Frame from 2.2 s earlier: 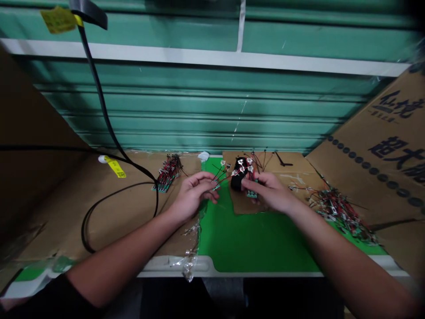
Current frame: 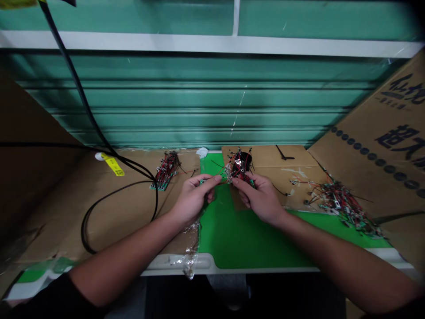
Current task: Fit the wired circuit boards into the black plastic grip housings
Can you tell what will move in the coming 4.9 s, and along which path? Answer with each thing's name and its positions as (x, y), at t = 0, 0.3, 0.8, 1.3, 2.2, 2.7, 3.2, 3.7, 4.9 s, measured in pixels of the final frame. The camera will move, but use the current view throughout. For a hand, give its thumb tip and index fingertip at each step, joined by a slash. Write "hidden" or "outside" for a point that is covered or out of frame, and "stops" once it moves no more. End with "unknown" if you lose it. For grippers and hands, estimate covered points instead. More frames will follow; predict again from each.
bundle of wired circuit boards: (240, 167) (239, 168) (236, 171) (236, 171) (245, 162) (273, 161) (275, 164) stops
small wired circuit board: (209, 178) (206, 178) (202, 175) (201, 176) (184, 159) (205, 164) (208, 171) (218, 176) (227, 182)
small wired circuit board: (226, 175) (222, 173) (224, 182) (225, 183) (205, 168) (217, 171) (221, 172) (232, 174) (238, 174)
left hand: (223, 177)/(218, 185) (220, 173)/(216, 182) (224, 180)/(206, 184) (227, 185)/(206, 183) (203, 163)/(191, 168) (205, 165)/(202, 171) (222, 178)/(214, 176) (232, 187)/(223, 181) (232, 189)/(227, 194)
right hand: (232, 178)/(238, 185) (229, 181)/(235, 188) (228, 184)/(232, 192) (228, 184)/(235, 193) (243, 167)/(246, 176) (272, 161)/(278, 166) (226, 186)/(228, 190) (227, 185)/(232, 190) (230, 183)/(235, 188)

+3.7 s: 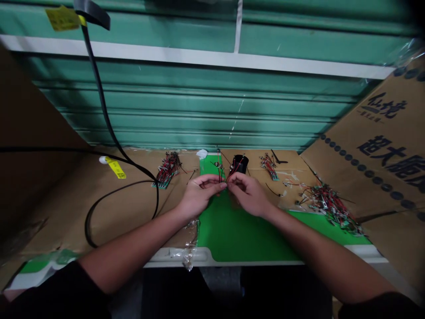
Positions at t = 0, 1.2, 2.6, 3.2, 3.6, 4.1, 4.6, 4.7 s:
small wired circuit board: (218, 174) (226, 179) (220, 174) (216, 174) (214, 170) stops
small wired circuit board: (230, 174) (236, 174) (227, 195) (232, 184) (226, 196) (227, 186) (227, 197) (227, 197)
left hand: (229, 185)/(222, 180) (230, 188)/(225, 193) (229, 181)/(225, 186) (219, 177)/(215, 183) (230, 183)/(224, 186) (225, 178)/(220, 183) (231, 189)/(225, 191) (231, 188)/(225, 189)
right hand: (225, 184)/(229, 189) (228, 182)/(233, 187) (226, 198)/(230, 197) (231, 179)/(236, 184) (224, 197)/(229, 197) (228, 183)/(232, 187) (231, 200)/(228, 197) (230, 201)/(226, 197)

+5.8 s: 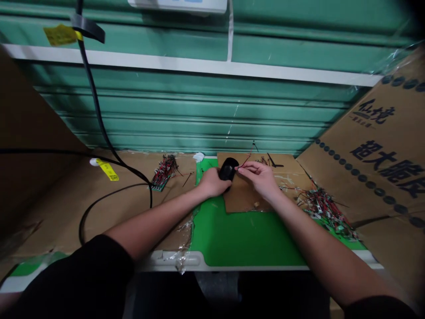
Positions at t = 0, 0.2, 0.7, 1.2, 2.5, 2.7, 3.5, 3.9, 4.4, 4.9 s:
black plastic grip housing: (228, 171) (224, 178) (214, 191) (218, 192) (218, 193) (219, 193) (214, 188) (212, 187) stops
small wired circuit board: (244, 164) (242, 168) (238, 191) (240, 190) (244, 193) (244, 192) (228, 185) (226, 193) (225, 189) (222, 197)
left hand: (231, 186)/(226, 177) (228, 186)/(222, 178) (226, 202)/(220, 188) (229, 206)/(223, 181) (229, 207)/(224, 179) (230, 208)/(226, 178) (217, 194)/(216, 184) unknown
right hand: (238, 170)/(240, 168) (236, 174)/(237, 170) (231, 186)/(228, 184) (230, 188)/(230, 187) (226, 191)/(227, 194) (226, 192)/(227, 195) (229, 190)/(229, 185) (229, 194)/(225, 192) (231, 190)/(231, 191) (232, 198)/(227, 192)

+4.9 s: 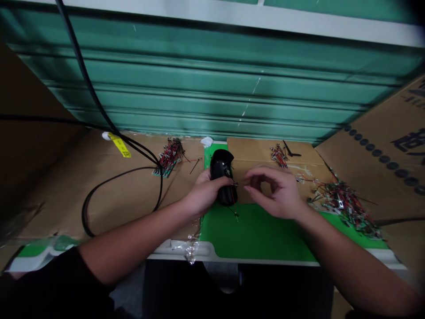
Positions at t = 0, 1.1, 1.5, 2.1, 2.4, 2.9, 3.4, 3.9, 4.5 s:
black plastic grip housing: (223, 176) (227, 182) (236, 200) (235, 200) (236, 201) (239, 201) (238, 201) (242, 199) (242, 199)
small wired circuit board: (236, 186) (243, 180) (252, 177) (251, 181) (251, 178) (246, 180) (246, 187) stops
left hand: (236, 180)/(229, 176) (234, 180)/(229, 172) (245, 191)/(246, 183) (236, 168)/(249, 178) (240, 176)/(245, 180) (247, 183)/(251, 176) (243, 181)/(247, 175) (241, 182)/(246, 175) (245, 183)/(247, 174)
right hand: (248, 187)/(243, 181) (250, 183)/(249, 182) (242, 182)/(241, 179) (242, 181)/(241, 179) (245, 176)/(243, 175) stops

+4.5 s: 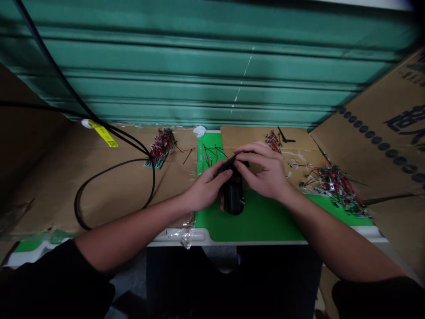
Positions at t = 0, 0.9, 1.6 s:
black plastic grip housing: (233, 186) (225, 182) (225, 183)
small wired circuit board: (238, 176) (231, 172) (233, 171)
right hand: (237, 162)/(232, 162) (236, 171)/(232, 170) (236, 165)/(237, 164)

